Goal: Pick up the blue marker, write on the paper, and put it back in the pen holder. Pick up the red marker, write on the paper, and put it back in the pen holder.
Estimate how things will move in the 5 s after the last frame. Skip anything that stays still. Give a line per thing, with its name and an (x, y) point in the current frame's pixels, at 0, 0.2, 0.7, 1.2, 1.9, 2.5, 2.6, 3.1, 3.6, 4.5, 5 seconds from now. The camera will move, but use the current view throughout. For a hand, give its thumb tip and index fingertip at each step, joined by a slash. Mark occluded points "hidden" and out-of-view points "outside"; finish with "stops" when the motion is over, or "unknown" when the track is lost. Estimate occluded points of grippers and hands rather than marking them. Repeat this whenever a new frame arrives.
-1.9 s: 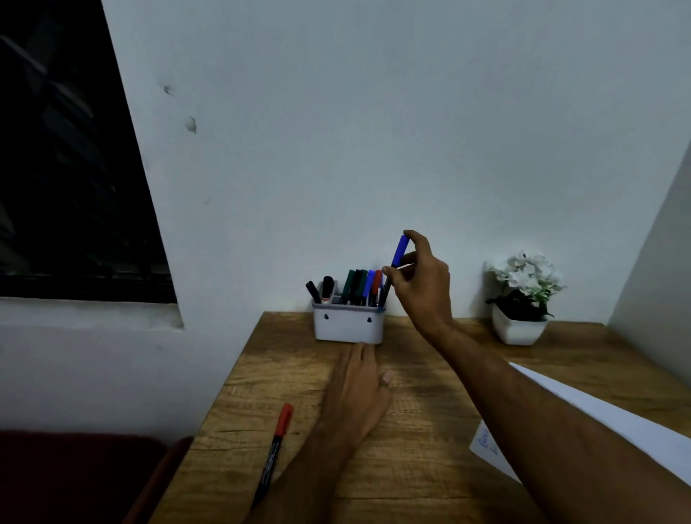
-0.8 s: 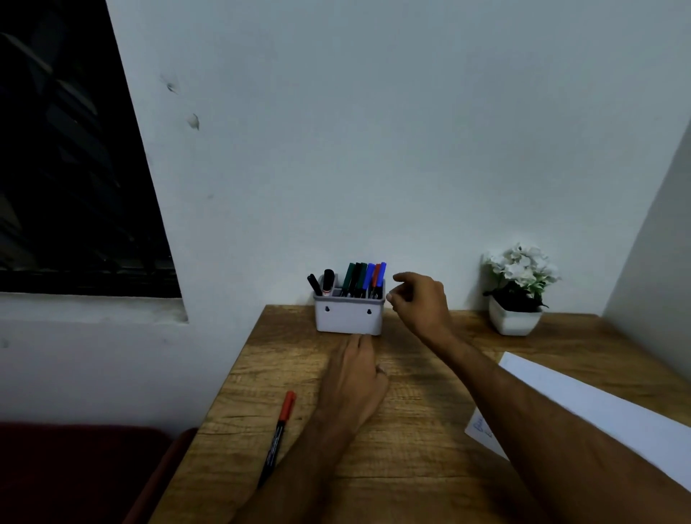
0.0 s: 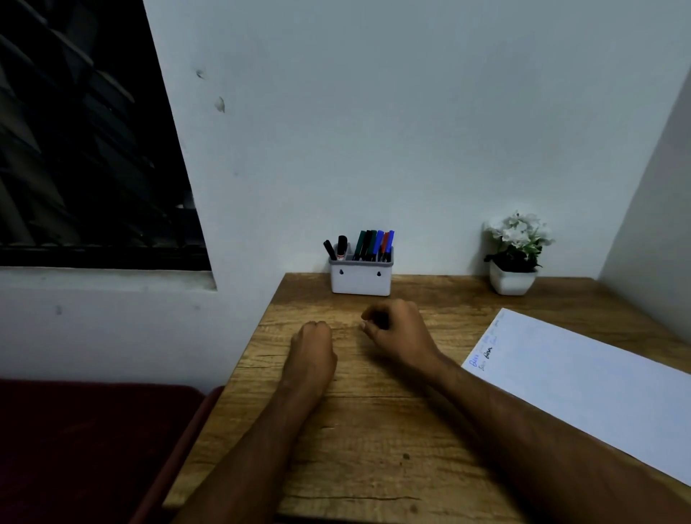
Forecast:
red marker with black barrel: (356, 359) (371, 355) (408, 344) (452, 338) (463, 334) (489, 322) (501, 306) (555, 296) (537, 312) (533, 310) (533, 308)
red marker cap: (353, 317) (365, 310) (395, 289) (433, 303) (412, 303) (439, 322) (439, 321) (438, 315) stops
left hand: (323, 341)/(328, 336) (329, 334)/(335, 322) (399, 292)/(401, 276) (431, 298)/(433, 284) (408, 295)/(409, 284) (433, 312)/(429, 306) (427, 309)/(427, 299) (492, 355)/(488, 320) (495, 359)/(496, 323) stops
right hand: (362, 322)/(361, 314) (364, 327)/(363, 320) (405, 316)/(402, 322) (436, 309)/(433, 324) (452, 315)/(455, 337) (495, 314)/(478, 305) (503, 313)/(495, 296) (533, 306)/(533, 311) (514, 328)/(508, 322) (509, 328)/(506, 325) (508, 325)/(509, 323)

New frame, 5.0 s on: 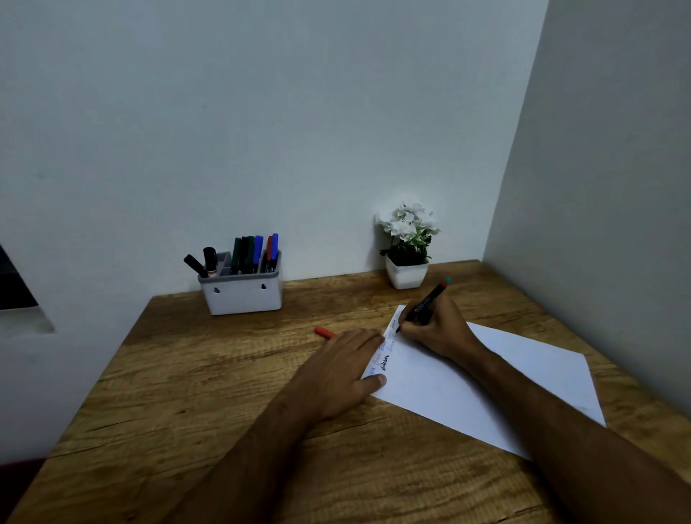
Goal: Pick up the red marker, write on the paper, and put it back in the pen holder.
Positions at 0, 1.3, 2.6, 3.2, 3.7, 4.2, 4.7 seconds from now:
red marker with black barrel: (424, 304) (428, 300) (408, 312) (405, 316) (401, 315) (393, 308) (371, 309)
red marker cap: (325, 333) (325, 333) (333, 341) (353, 336) (354, 335) (361, 329) (348, 317)
left hand: (389, 372)/(386, 329) (387, 370)/(385, 327) (332, 339)/(339, 335) (347, 335)/(359, 331) (349, 334)/(362, 330) (356, 334)/(370, 344) (350, 320)/(352, 311)
right hand: (403, 325)/(403, 323) (407, 319)/(408, 321) (379, 325)/(381, 326) (380, 320)/(376, 326) (374, 323)/(376, 325) (381, 308)/(380, 326) (376, 307)/(378, 305)

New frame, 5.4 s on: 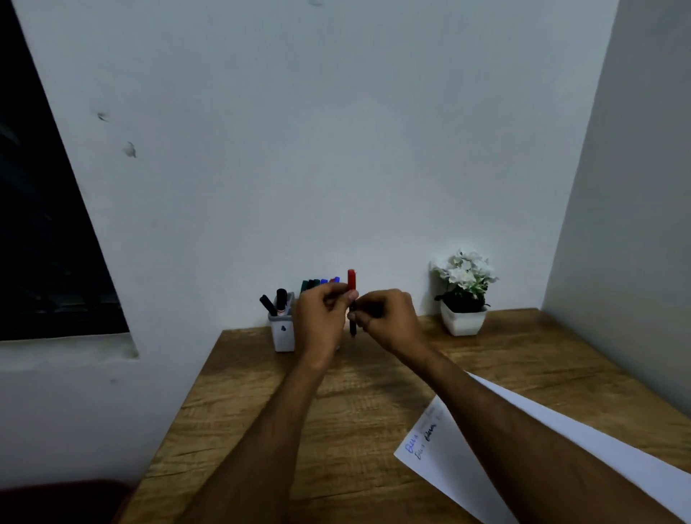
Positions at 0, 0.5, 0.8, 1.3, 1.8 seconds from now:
red marker with black barrel: (352, 305) (336, 284) (335, 297) stops
red marker cap: (352, 280) (337, 264) (336, 283) stops
white pen holder: (289, 333) (289, 333) (289, 333) (307, 333) (310, 330)
left hand: (352, 292)/(349, 285) (327, 305)/(327, 293) (327, 310)/(327, 296) (287, 329)/(276, 318) (297, 334)/(282, 323)
right hand: (352, 313)/(353, 306) (332, 292)/(336, 294) (330, 304)/(340, 306) (322, 318)/(347, 299) (333, 322)/(338, 303)

